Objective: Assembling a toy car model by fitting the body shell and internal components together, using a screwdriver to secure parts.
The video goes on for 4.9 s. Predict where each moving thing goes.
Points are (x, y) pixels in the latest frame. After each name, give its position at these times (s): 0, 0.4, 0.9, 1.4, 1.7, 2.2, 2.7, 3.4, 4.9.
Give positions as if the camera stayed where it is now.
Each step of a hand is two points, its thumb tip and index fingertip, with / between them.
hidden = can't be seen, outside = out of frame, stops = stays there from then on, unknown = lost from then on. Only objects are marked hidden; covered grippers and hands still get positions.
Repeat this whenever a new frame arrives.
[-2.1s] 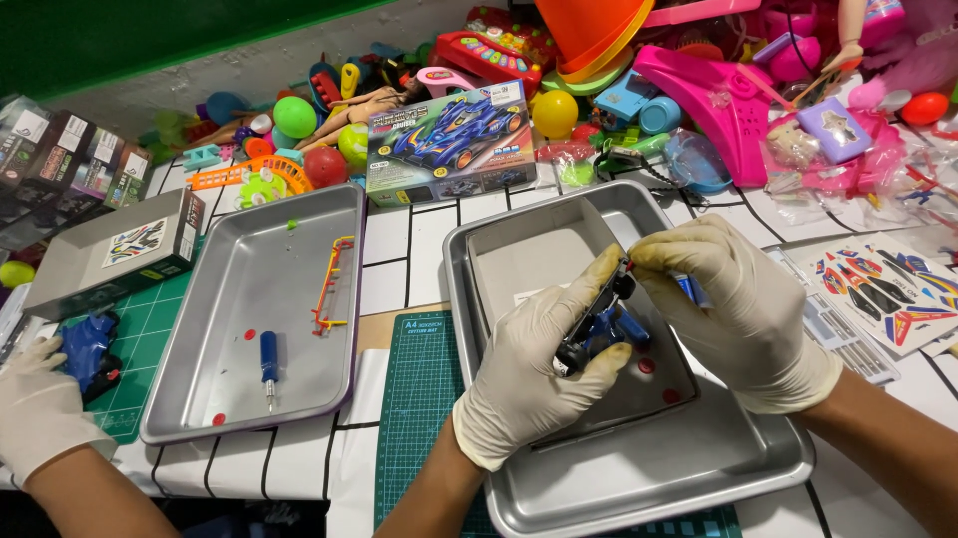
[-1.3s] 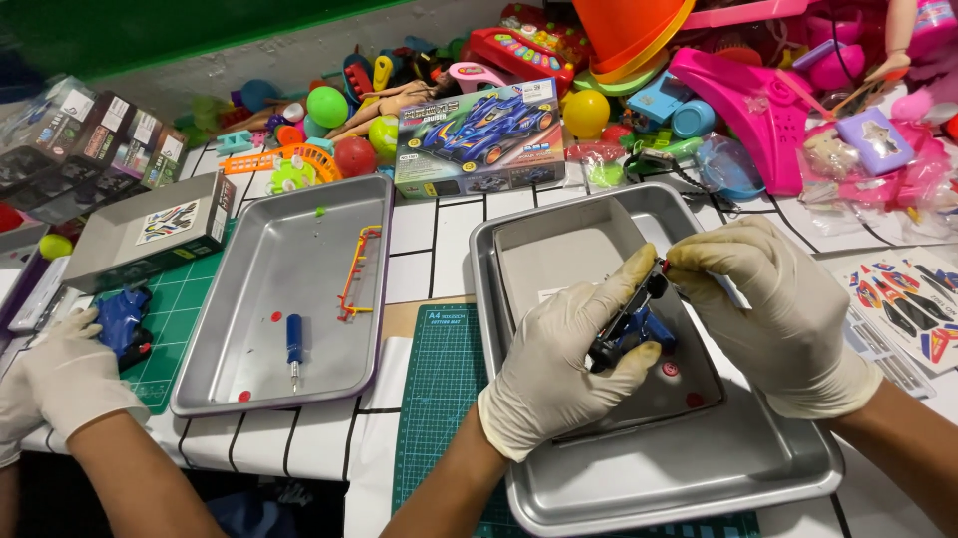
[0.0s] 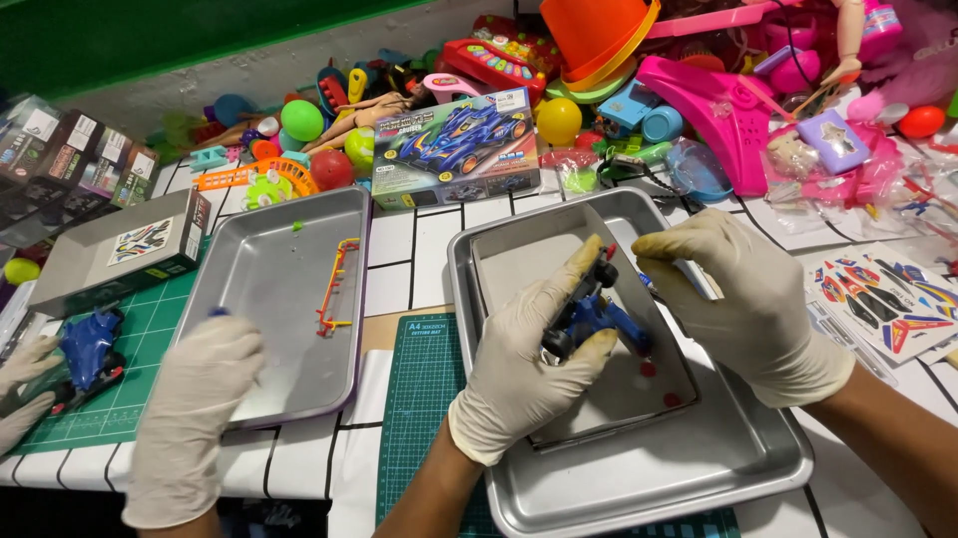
blue toy car model: (587, 309) (546, 314) (544, 306) (549, 320) (554, 322) (566, 327) stops
blue-handled screwdriver: (630, 329) (630, 329) (630, 329) (630, 329) (630, 329) (630, 329) (626, 321) (618, 287) (602, 285)
small red guide roller: (609, 250) (541, 226) (547, 222) (540, 242) (545, 255) (539, 254) (542, 251) (548, 252) (551, 250)
left hand: (609, 331)/(595, 243) (555, 295)/(542, 236) (544, 288)/(510, 246) (538, 292)/(502, 258) (539, 298)/(510, 267) (583, 312)/(578, 307) (571, 299)/(572, 302) (552, 286)/(553, 283) (546, 285)/(553, 280)
right hand: (646, 252)/(649, 245) (635, 294)/(634, 286) (697, 357)/(704, 356) (685, 329)/(708, 326) (626, 289)/(627, 287) (592, 303)/(595, 309) (600, 296)/(613, 288) (625, 307)/(615, 281) (614, 288)/(585, 267)

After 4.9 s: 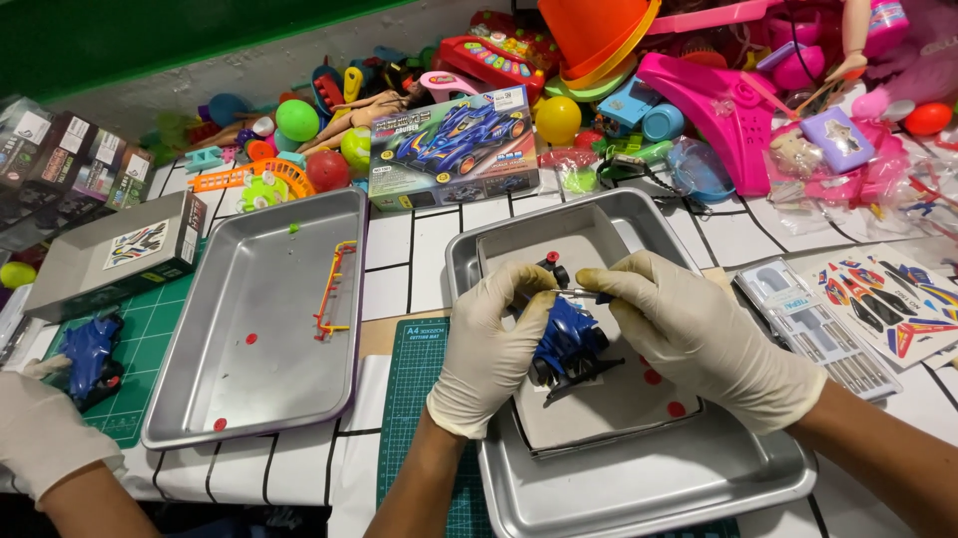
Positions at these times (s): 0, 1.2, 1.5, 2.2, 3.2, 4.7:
blue toy car model: (566, 333) (566, 334) (557, 331) (559, 332) (584, 363) (550, 309)
blue-handled screwdriver: (605, 297) (606, 295) (613, 277) (620, 269) (619, 271) (656, 293)
small red guide roller: (552, 257) (555, 257) (554, 260) (554, 260) (569, 284) (520, 245)
left hand: (547, 293)/(554, 288) (539, 296)/(552, 266) (545, 307)/(519, 249) (561, 300)/(528, 244) (585, 328)/(546, 269) (509, 254)/(514, 250)
right hand: (617, 295)/(586, 274) (615, 299)/(589, 267) (623, 282)/(596, 249) (615, 277)/(604, 246) (620, 281)/(607, 249) (649, 296)/(632, 261)

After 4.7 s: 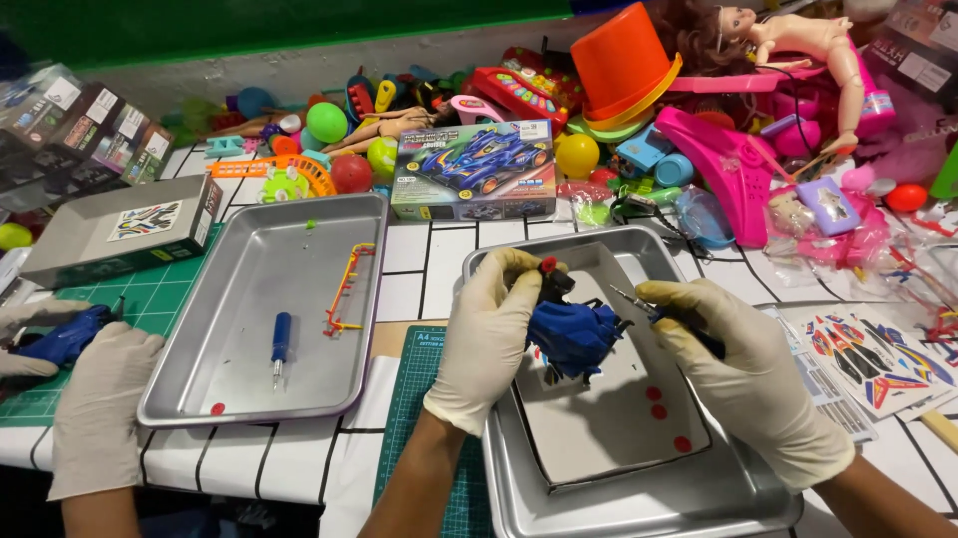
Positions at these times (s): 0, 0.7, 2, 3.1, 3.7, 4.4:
blue toy car model: (570, 327) (608, 344) (621, 345) (633, 336) stops
blue-handled screwdriver: (674, 321) (664, 359) (665, 355) (694, 357) (714, 366) (702, 360)
small red guide roller: (548, 265) (618, 313) (630, 318) (646, 319) (650, 321) (652, 324)
left hand: (536, 271)/(542, 269) (604, 311)/(632, 296) (616, 319)/(634, 306) (623, 325)/(648, 301) (627, 324)/(651, 302) (633, 330)/(654, 303)
right hand: (662, 325)/(649, 290) (679, 372)/(667, 338) (681, 367)/(668, 332) (704, 357)/(677, 324) (671, 360)/(688, 332) (683, 354)/(686, 332)

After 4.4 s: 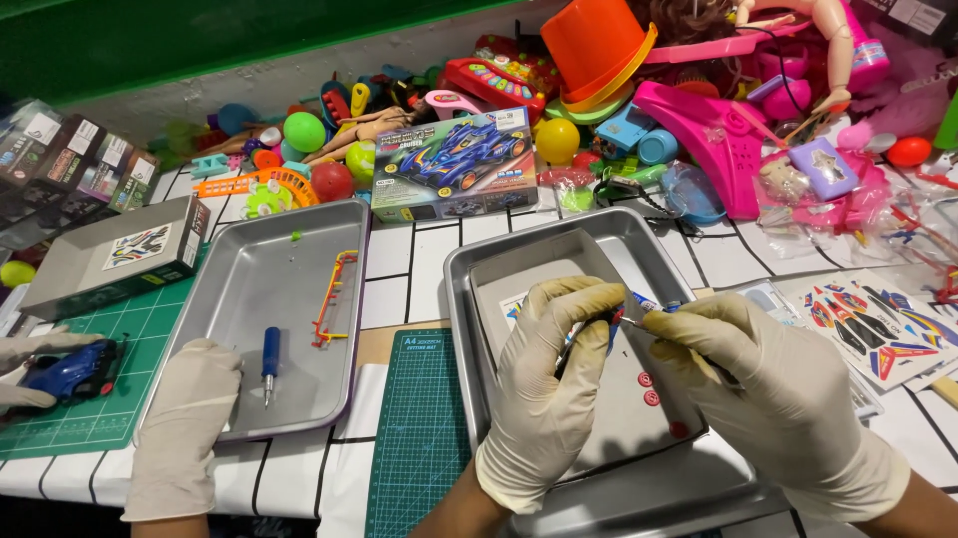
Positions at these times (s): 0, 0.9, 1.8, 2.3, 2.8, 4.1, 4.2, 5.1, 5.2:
blue toy car model: (599, 329) (606, 327) (606, 333) (598, 330) (554, 317) (589, 320) (596, 324) (610, 331) (614, 331)
blue-handled screwdriver: (681, 347) (666, 340) (661, 345) (698, 355) (649, 322) (646, 414) stops
small red guide roller: (617, 315) (622, 317) (625, 327) (624, 323) (541, 269) (641, 248) (651, 252) (664, 260) (670, 256)
left hand: (597, 323)/(619, 293) (603, 328)/(624, 294) (606, 335)/(625, 301) (603, 333)/(613, 288) (523, 280)/(536, 258) (577, 300)/(564, 266) (585, 306)/(573, 276) (597, 313)/(592, 274) (600, 310)/(585, 262)
right hand: (664, 341)/(661, 319) (649, 339)/(674, 397) (654, 356)/(659, 322) (659, 342)/(678, 316) (627, 326)/(607, 300) (612, 349)/(618, 289) (615, 349)/(620, 284) (643, 304)/(622, 281) (652, 304)/(635, 265)

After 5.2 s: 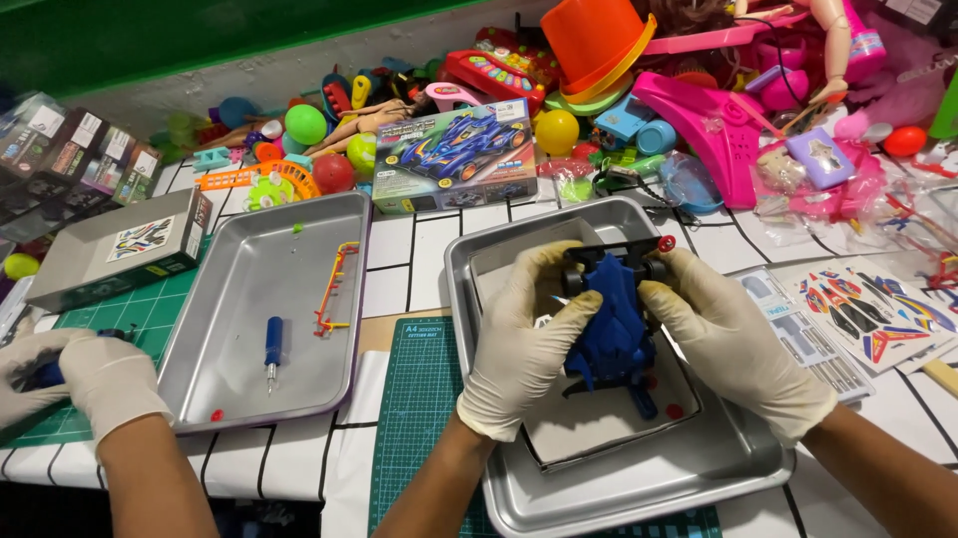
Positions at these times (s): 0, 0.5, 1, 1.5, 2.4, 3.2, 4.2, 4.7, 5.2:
blue toy car model: (611, 317) (609, 320) (609, 322) (612, 322) (619, 308) (577, 276) (570, 268) stops
small red guide roller: (666, 242) (659, 247) (653, 249) (649, 248) (673, 234) (584, 183) (563, 170) stops
left hand: (597, 295)/(582, 249) (597, 290)/(574, 249) (608, 307)/(578, 239) (604, 306)/(588, 242) (628, 322)/(627, 293) (584, 276)/(595, 255) (577, 277)/(582, 248) (587, 284)/(580, 245) (587, 285)/(582, 251)
right hand: (648, 290)/(632, 253) (627, 289)/(618, 255) (623, 294)/(614, 259) (629, 298)/(616, 254) (640, 291)/(631, 261) (618, 332)/(617, 240) (618, 332)/(603, 280) (624, 324)/(616, 277) (621, 326)/(617, 272)

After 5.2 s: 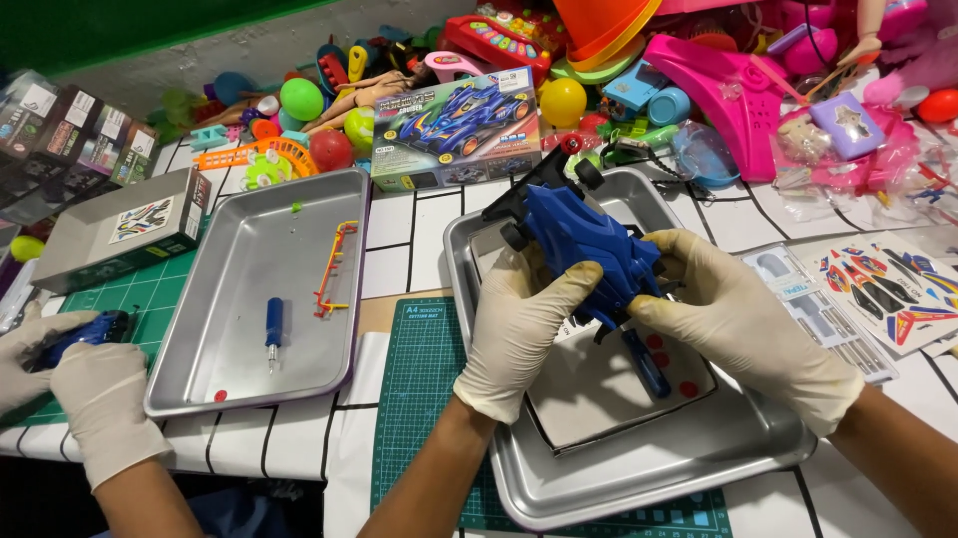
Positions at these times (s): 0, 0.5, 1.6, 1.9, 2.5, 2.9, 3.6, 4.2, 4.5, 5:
blue toy car model: (578, 245) (578, 245) (524, 232) (548, 249) (588, 269) (611, 275) (626, 296) (624, 298) (627, 302) (630, 304)
small red guide roller: (570, 143) (575, 145) (534, 143) (578, 161) (649, 208) hidden hidden hidden hidden hidden
small red guide roller: (654, 342) (654, 342) hidden hidden (662, 290) (677, 253) (663, 264) (666, 273) stops
left hand: (595, 263)/(590, 228) (591, 261)/(588, 223) (536, 230)/(540, 221) (565, 243)/(569, 263) (607, 281)/(582, 211) (624, 310)/(614, 238) (629, 327)/(642, 237) (628, 329)/(648, 237) (634, 328)/(658, 240) (641, 323)/(659, 245)
right hand: (630, 307)/(627, 250) (626, 307)/(622, 253) (651, 327)/(645, 319) (660, 344)/(661, 343) (672, 300)/(673, 286) (688, 268)/(680, 233) (668, 274)/(680, 238) (675, 271)/(681, 257) (676, 265)/(687, 255) (680, 264)/(690, 258)

